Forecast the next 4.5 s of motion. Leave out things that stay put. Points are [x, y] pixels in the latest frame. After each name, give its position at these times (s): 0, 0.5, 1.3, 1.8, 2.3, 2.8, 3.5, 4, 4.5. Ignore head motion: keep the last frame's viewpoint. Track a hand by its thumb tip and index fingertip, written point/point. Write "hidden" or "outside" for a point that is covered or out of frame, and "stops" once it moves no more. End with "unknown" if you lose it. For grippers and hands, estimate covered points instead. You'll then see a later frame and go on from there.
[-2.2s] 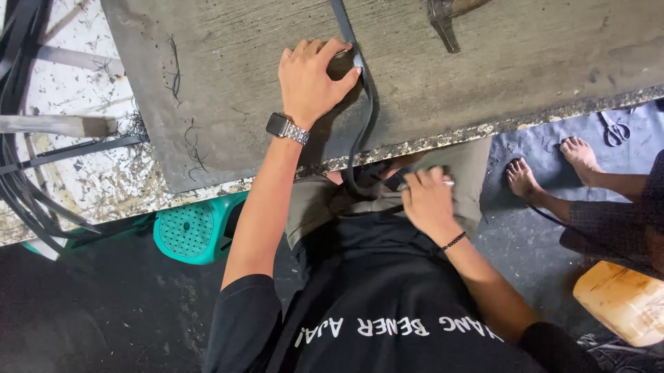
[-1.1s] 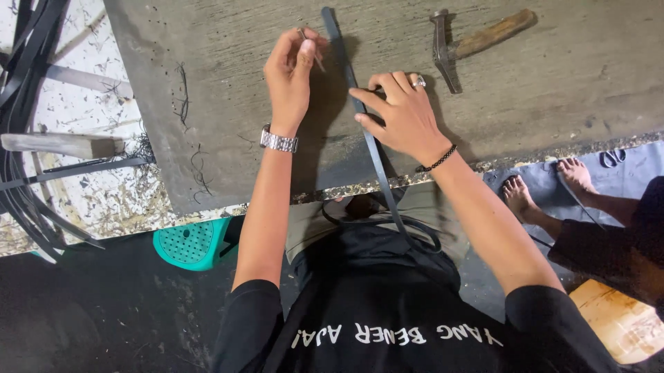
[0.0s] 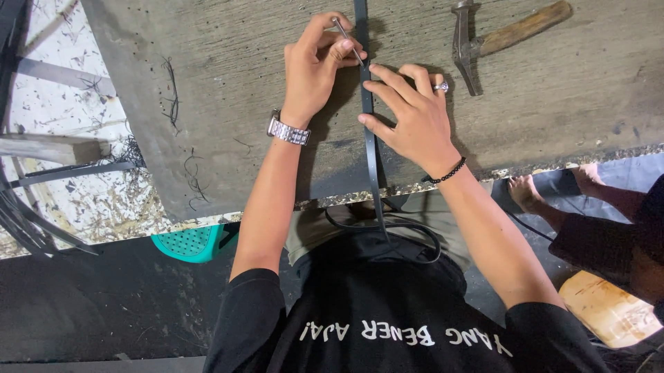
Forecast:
wooden-handled hammer: [500, 39] [500, 39] [500, 39] [473, 63] [445, 31] [446, 35] [451, 34] [418, 80] [405, 91]
metal nail: [350, 42] [351, 43] [366, 47] [363, 49] [356, 46] [355, 43] [362, 46] [370, 53] [367, 62]
left hand: [350, 39]/[350, 29] [353, 40]/[352, 31] [364, 53]/[367, 58] [361, 55]/[365, 64] [357, 51]/[360, 61] [359, 48]/[361, 57] [355, 53]/[364, 65] [357, 59]/[366, 66] [360, 59]/[369, 59]
right hand: [359, 114]/[368, 85] [360, 114]/[369, 86] [474, 87]/[460, 41] [449, 79]/[458, 82] [430, 44]/[463, 29] [365, 96]/[369, 84] [439, 56]/[469, 24] [418, 108]/[434, 115] [418, 108]/[438, 122]

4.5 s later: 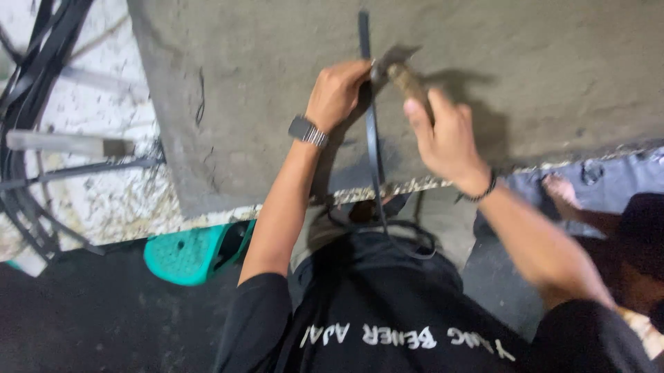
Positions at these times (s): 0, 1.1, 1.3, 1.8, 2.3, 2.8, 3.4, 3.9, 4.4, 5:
long black strap: [376, 176] [379, 170] [380, 168] [380, 195] [379, 194] [378, 189] stops
wooden-handled hammer: [407, 81] [432, 67] stops
metal nail: [371, 67] [371, 52] [364, 50] [372, 114] [373, 115] [346, 107] [356, 101] [357, 99] [358, 99] [367, 96]
left hand: [366, 65]/[374, 65] [365, 57]/[369, 68] [366, 59]/[371, 65] [372, 118]/[372, 121] [367, 118]/[373, 121] [351, 110]/[356, 113] [360, 103]/[363, 109] [361, 101]/[362, 106] [362, 101]/[364, 108] [365, 102]/[369, 108]
right hand: [417, 97]/[433, 113] [375, 152]/[388, 170] [376, 154]/[388, 170] [382, 201]/[385, 211] [373, 148]/[377, 116] [368, 132]/[370, 95] [371, 134]/[372, 98] [368, 138]/[376, 105] stops

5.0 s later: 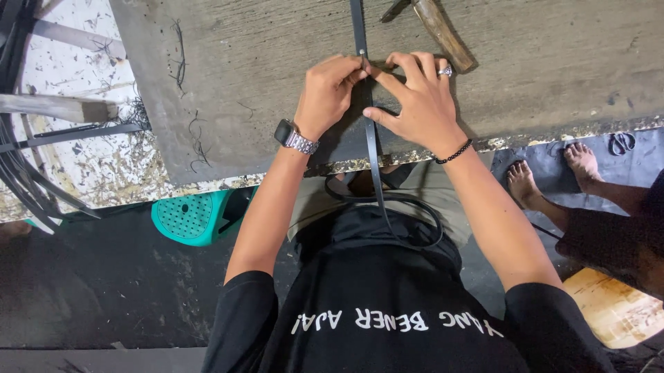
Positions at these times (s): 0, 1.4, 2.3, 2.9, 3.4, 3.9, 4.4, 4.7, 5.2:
wooden-handled hammer: [437, 24] [437, 24] [437, 24] [437, 24] [429, 86] [414, 96] [440, 31] [444, 34] [444, 34]
metal nail: [362, 61] [362, 66] [358, 62] [367, 70] [370, 73] [372, 77] [371, 75] [371, 74] [288, 36]
left hand: [360, 68]/[364, 76] [354, 73]/[363, 81] [354, 67]/[352, 81] [353, 74]/[363, 85] [351, 77]/[366, 83] [354, 75]/[369, 83] [371, 85]/[368, 79] [366, 80]/[368, 79] [297, 41]/[305, 47]
right hand: [363, 110]/[372, 73] [400, 76]/[415, 49] [363, 112]/[372, 81] [424, 50]/[447, 18] [419, 118]/[445, 125] [420, 130]/[442, 131] [438, 52]/[462, 41] [371, 95]/[371, 63] [364, 99]/[363, 64]

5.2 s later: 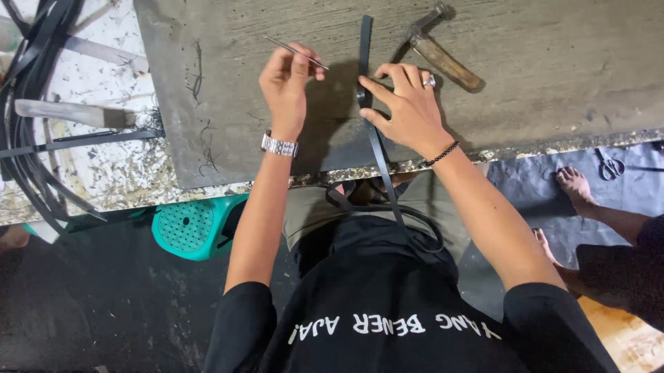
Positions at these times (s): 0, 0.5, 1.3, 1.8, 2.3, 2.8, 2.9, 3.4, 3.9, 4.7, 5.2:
long black strap: [383, 168] [371, 166] [370, 161] [370, 162] [370, 164] stops
metal nail: [297, 53] [339, 81] [343, 83] [345, 83] [344, 84] [345, 84] [345, 84] [347, 84] [355, 87] stops
left hand: [304, 57]/[311, 63] [343, 82]/[350, 85] [347, 85]/[350, 91] [350, 88]/[353, 91] [349, 87]/[352, 92] [350, 90]/[353, 94] [350, 89]/[353, 95] [346, 91]/[355, 95] [349, 94]/[356, 100] [353, 94]/[357, 100] [346, 96]/[357, 100]
right hand: [363, 112]/[362, 81] [360, 114]/[360, 69] [362, 116]/[363, 80] [363, 116]/[361, 80] [363, 116]/[363, 80] [362, 116]/[362, 80] [362, 116]/[362, 81] [363, 117]/[363, 82] [362, 117]/[363, 82] [443, 64]/[457, 58] [367, 118]/[369, 96]

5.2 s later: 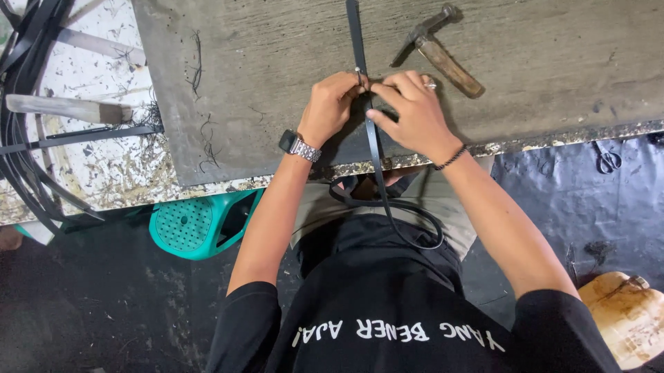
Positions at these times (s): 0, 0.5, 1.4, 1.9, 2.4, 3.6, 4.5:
wooden-handled hammer: [439, 58] [439, 58] [437, 56] [412, 96] [422, 99] [438, 51] [438, 51]
metal nail: [360, 80] [357, 76] [365, 86] [369, 92] [370, 92] [332, 67] [349, 88]
left hand: [351, 90]/[362, 94] [353, 84]/[361, 92] [355, 88]/[364, 97] [361, 91]/[365, 96] [354, 88]/[363, 94] [338, 70]/[344, 71] [355, 91]/[360, 91]
right hand: [372, 112]/[374, 90] [368, 113]/[372, 93] [431, 73]/[454, 54] [407, 118]/[419, 103] [420, 118]/[436, 101] [368, 102]/[370, 73] [365, 113]/[363, 72]

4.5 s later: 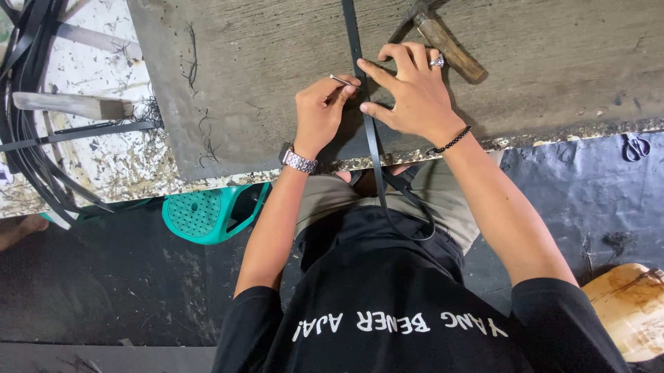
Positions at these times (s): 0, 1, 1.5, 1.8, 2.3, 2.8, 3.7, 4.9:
wooden-handled hammer: [442, 39] [442, 39] [442, 39] [442, 39] [442, 39] [445, 37] [437, 86] [438, 41]
metal nail: [345, 82] [345, 75] [347, 76] [354, 77] [358, 75] [365, 79] [366, 84] [345, 83]
right hand: [364, 107]/[361, 64] [362, 107]/[361, 65] [362, 107]/[361, 65] [363, 107]/[361, 64] [381, 96]/[383, 60] [439, 63]/[460, 79] [427, 106]/[448, 114] [362, 77]/[354, 50]

